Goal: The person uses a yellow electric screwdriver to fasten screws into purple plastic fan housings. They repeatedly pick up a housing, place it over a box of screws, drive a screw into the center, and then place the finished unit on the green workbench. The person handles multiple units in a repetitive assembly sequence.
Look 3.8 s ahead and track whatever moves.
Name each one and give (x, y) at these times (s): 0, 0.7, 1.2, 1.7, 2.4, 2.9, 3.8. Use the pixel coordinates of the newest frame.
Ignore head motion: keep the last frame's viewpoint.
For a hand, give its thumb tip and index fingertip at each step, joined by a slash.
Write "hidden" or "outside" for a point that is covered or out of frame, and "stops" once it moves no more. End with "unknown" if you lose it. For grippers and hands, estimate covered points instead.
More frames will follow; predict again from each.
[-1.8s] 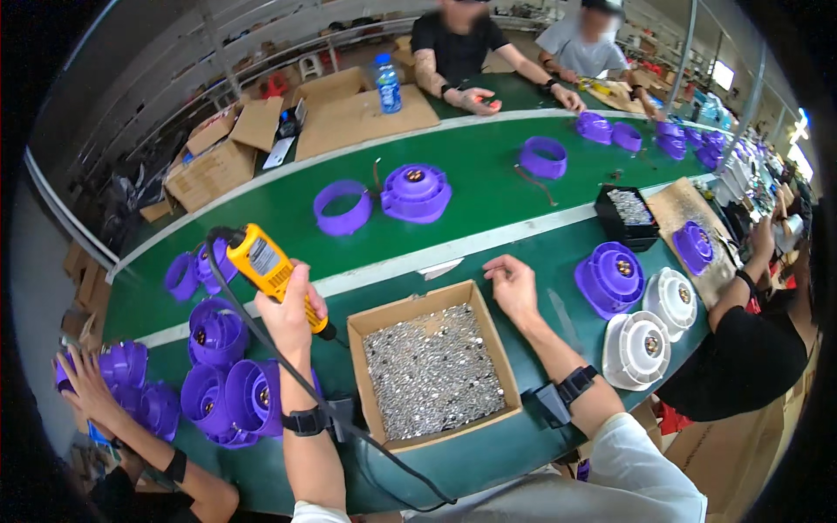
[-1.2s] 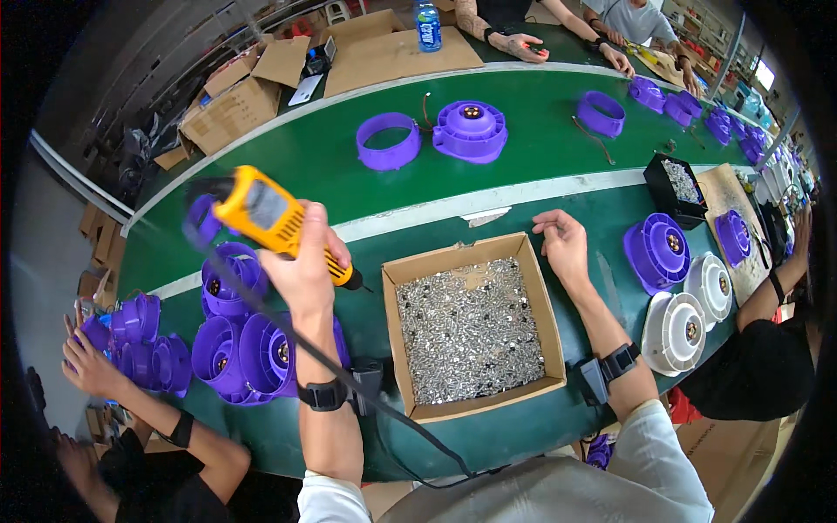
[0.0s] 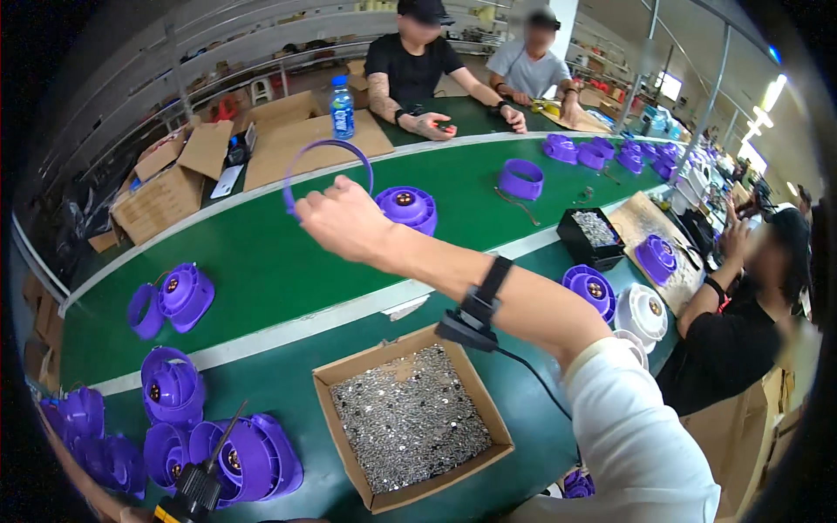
yellow electric screwdriver: (216, 477) (322, 432) (426, 418) (316, 434) (338, 449) (377, 459) (385, 457)
purple plastic ring with red wire: (328, 179) (390, 403) (380, 408) (393, 402) (385, 404) (392, 403) (392, 402)
right hand: (319, 230)/(322, 221) (411, 450)/(402, 428) (400, 447)/(400, 440) (410, 444)/(408, 439) (410, 444)/(411, 441) (414, 451)/(412, 442) (417, 452)/(416, 447)

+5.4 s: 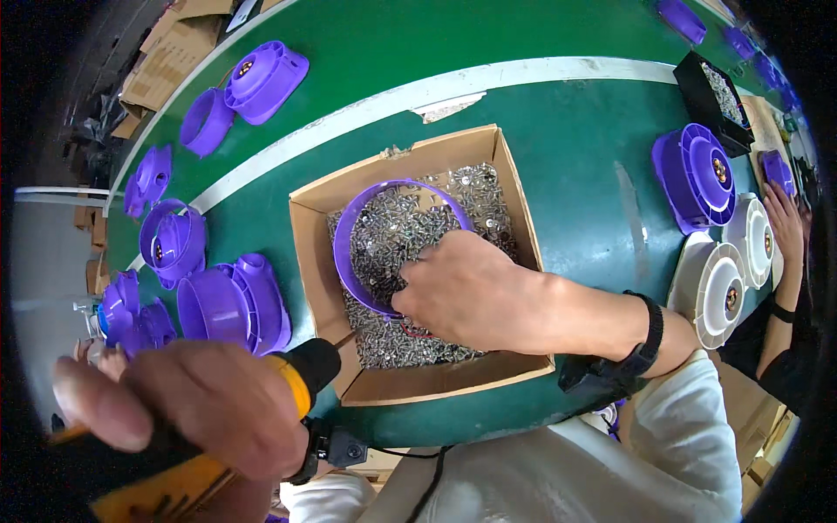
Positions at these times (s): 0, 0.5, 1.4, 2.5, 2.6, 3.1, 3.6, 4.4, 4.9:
yellow electric screwdriver: (190, 451) (215, 466) (231, 483) outside hidden hidden hidden outside hidden
purple plastic ring with red wire: (403, 248) (400, 250) (402, 251) (374, 41) outside (247, 91) (344, 9) outside outside
purple plastic ring with red wire: (207, 120) (207, 120) (207, 120) (207, 120) (207, 120) (207, 120) (207, 120) (111, 44) (397, 261)
purple fan housing with motor: (265, 81) (265, 81) (265, 81) (265, 81) (265, 81) (280, 30) outside outside outside
left hand: outside/(148, 409) outside/(171, 413) outside/(169, 436) outside outside/(123, 519) unknown
right hand: (423, 318)/(432, 313) (422, 321)/(430, 319) (419, 317)/(435, 317) (417, 15)/(433, 17) outside (302, 107)/(311, 101) (363, 25)/(357, 7) (261, 78)/(263, 72) (371, 280)/(378, 268)

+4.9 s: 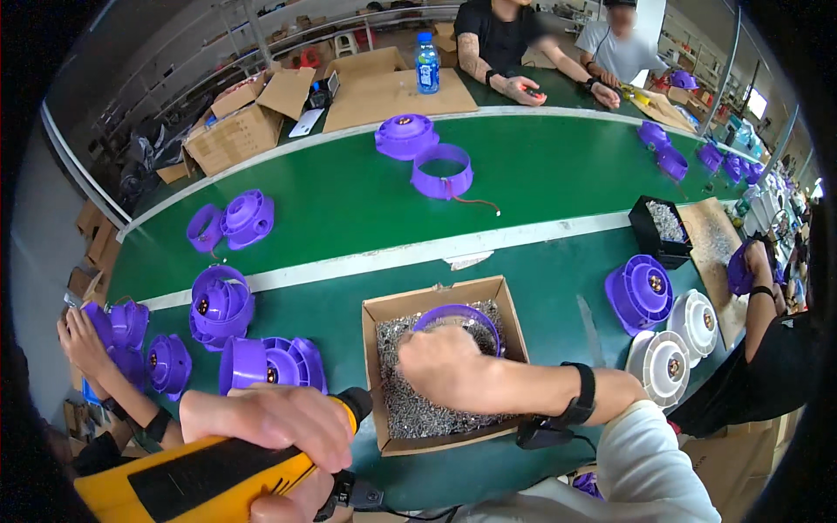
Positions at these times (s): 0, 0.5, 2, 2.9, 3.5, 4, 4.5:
yellow electric screwdriver: (229, 468) (272, 426) (405, 384) (428, 373) (439, 359) (435, 381) (449, 378)
purple plastic ring with red wire: (458, 340) (442, 352) (453, 345) stops
left hand: (265, 513)/(254, 422) (318, 467)/(323, 387) (377, 397)/(409, 357) (444, 410)/(409, 350) (464, 382)/(426, 344) (410, 381)/(433, 352) (428, 383)/(455, 366)
right hand: (416, 366)/(420, 359) (486, 368)/(482, 360) (465, 390)/(466, 390) stops

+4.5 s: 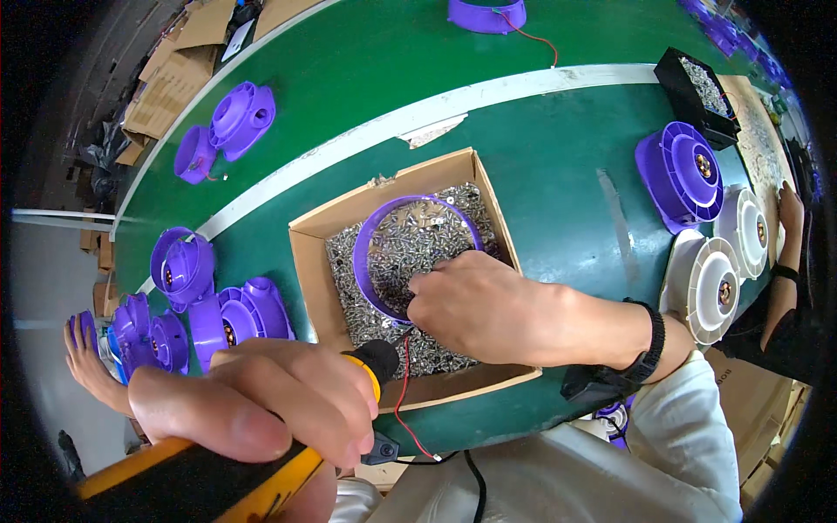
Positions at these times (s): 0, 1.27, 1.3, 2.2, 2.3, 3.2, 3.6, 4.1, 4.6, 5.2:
yellow electric screwdriver: (235, 468) (270, 506) (295, 513) (162, 505) (147, 499) outside outside hidden (100, 485) (91, 456)
purple plastic ring with red wire: (417, 259) (419, 259) (420, 259) (419, 256) (416, 259) (396, 195) (373, 12) outside outside (314, 40)
left hand: (186, 488)/(251, 439) outside/(326, 405) outside/(333, 410) unknown
right hand: (438, 331)/(439, 321) (434, 318)/(445, 313) (435, 316)/(446, 312) (436, 315)/(446, 306) (430, 330)/(438, 306) (395, 203)/(392, 191) outside outside outside (339, 48)/(326, 40)

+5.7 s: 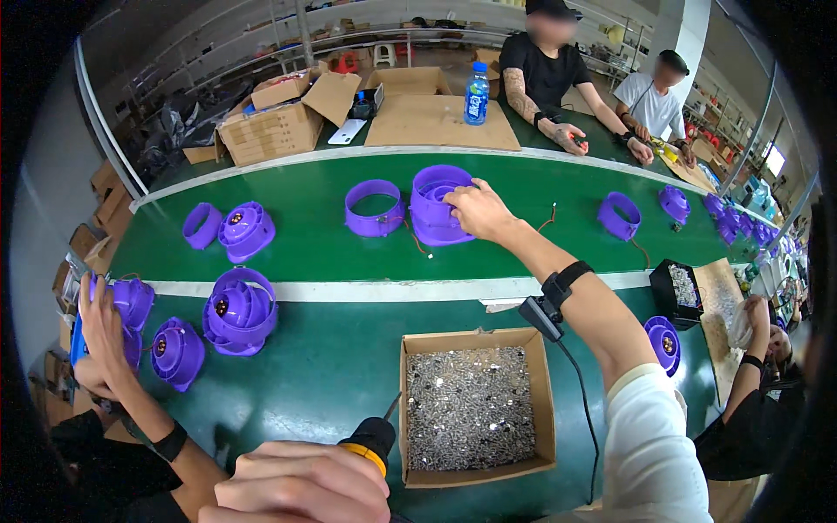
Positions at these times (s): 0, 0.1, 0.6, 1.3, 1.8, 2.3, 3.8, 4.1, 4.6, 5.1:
yellow electric screwdriver: (340, 484) (336, 487) (338, 491) (351, 473) (350, 470) (341, 480) (345, 482) (352, 467) (348, 485) (337, 488)
purple plastic ring with red wire: (442, 194) (443, 193) (454, 193) (473, 191) (478, 193) (490, 192) (511, 191) (527, 190) (532, 195) (551, 198)
right hand: (457, 214)/(449, 205) (461, 214)/(452, 205) (451, 199)/(450, 191) (501, 200)/(489, 194) (481, 203)/(480, 196) (514, 205)/(506, 198) (531, 202)/(530, 196) (549, 202)/(548, 197) (543, 209)/(540, 199) (517, 187)/(516, 178)

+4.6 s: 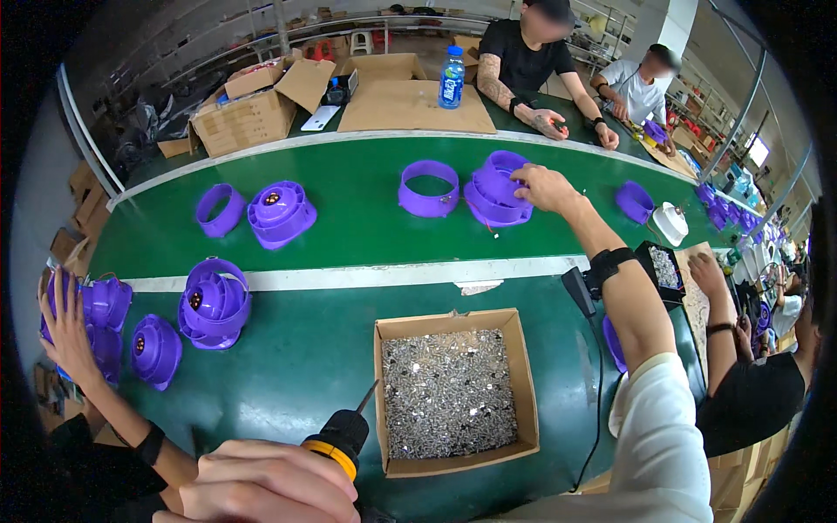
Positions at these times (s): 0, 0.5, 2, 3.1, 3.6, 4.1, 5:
yellow electric screwdriver: (311, 477) (300, 481) outside hidden hidden hidden outside
purple plastic ring with red wire: (507, 177) (527, 179) (573, 197) stops
purple plastic ring with red wire: (429, 187) (429, 187) (463, 382) (454, 350) (460, 380) (458, 369) (458, 369)
right hand: (519, 191)/(515, 181) (492, 169)/(491, 159) (456, 421)/(466, 405) (465, 404)/(463, 393) (485, 445)/(477, 432) (412, 444)/(394, 446) (502, 471)/(493, 461)

